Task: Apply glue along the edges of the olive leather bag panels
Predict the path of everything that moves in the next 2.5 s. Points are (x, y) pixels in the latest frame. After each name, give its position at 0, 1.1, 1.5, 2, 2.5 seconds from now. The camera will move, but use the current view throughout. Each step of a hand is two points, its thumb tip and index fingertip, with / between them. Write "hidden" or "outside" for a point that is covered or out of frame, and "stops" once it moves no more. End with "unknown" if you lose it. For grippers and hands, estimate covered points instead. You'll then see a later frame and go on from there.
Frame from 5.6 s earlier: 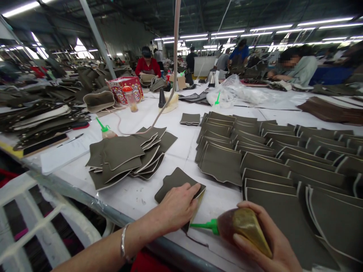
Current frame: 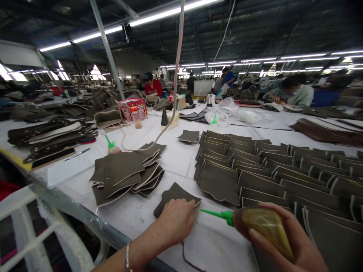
glue bottle with green nozzle: (260, 227) (239, 214) (236, 229) (233, 233) (233, 238)
right hand: (253, 228)/(261, 207) (232, 214)/(240, 202) (231, 223)/(237, 209) (227, 232)/(235, 217) (229, 235)/(235, 219)

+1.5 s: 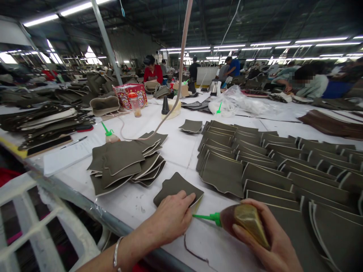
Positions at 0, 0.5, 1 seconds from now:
glue bottle with green nozzle: (243, 223) (240, 227) (239, 231)
right hand: (238, 217)/(244, 203) (234, 227)/(241, 211) (236, 229)/(241, 212)

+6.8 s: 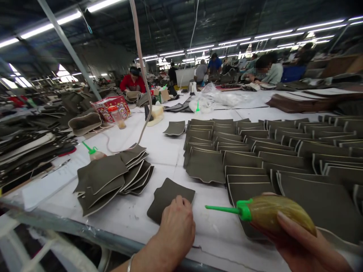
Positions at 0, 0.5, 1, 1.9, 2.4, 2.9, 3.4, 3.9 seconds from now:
glue bottle with green nozzle: (275, 216) (250, 206) (231, 199) (220, 196) (220, 197) (217, 216) (219, 215) hidden
left hand: (186, 222)/(186, 213) (184, 213)/(185, 199) (177, 205)/(187, 191) stops
right hand: (280, 211)/(270, 198) (244, 205)/(249, 187) (225, 198)/(233, 182) (212, 196)/(219, 182) (214, 196)/(221, 184) (212, 210)/(218, 195) (216, 213)/(221, 197) unknown

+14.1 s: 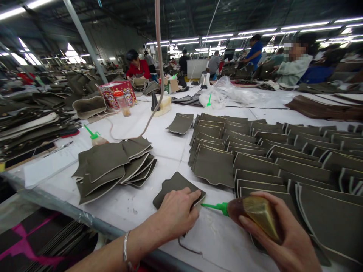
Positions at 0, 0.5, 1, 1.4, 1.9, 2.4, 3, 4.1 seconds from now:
glue bottle with green nozzle: (252, 215) (250, 213) (246, 229) (245, 237) (250, 227) (250, 221) (253, 221) (276, 228)
olive leather panel: (179, 193) (178, 194) (178, 197) (178, 198) (178, 196) (178, 196) (178, 196) (179, 201)
left hand: (193, 207)/(203, 196) (193, 206)/(201, 194) (191, 205)/(199, 193) (192, 205)/(198, 191) (192, 205)/(198, 191) (191, 204)/(199, 191) (191, 203)/(199, 191) (173, 191)/(170, 178)
right hand: (246, 209)/(254, 195) (243, 212)/(250, 197) (240, 225)/(245, 207) (241, 231)/(244, 210) (241, 227)/(248, 209) (244, 220)/(251, 203) (245, 220)/(252, 204) (281, 220)/(264, 209)

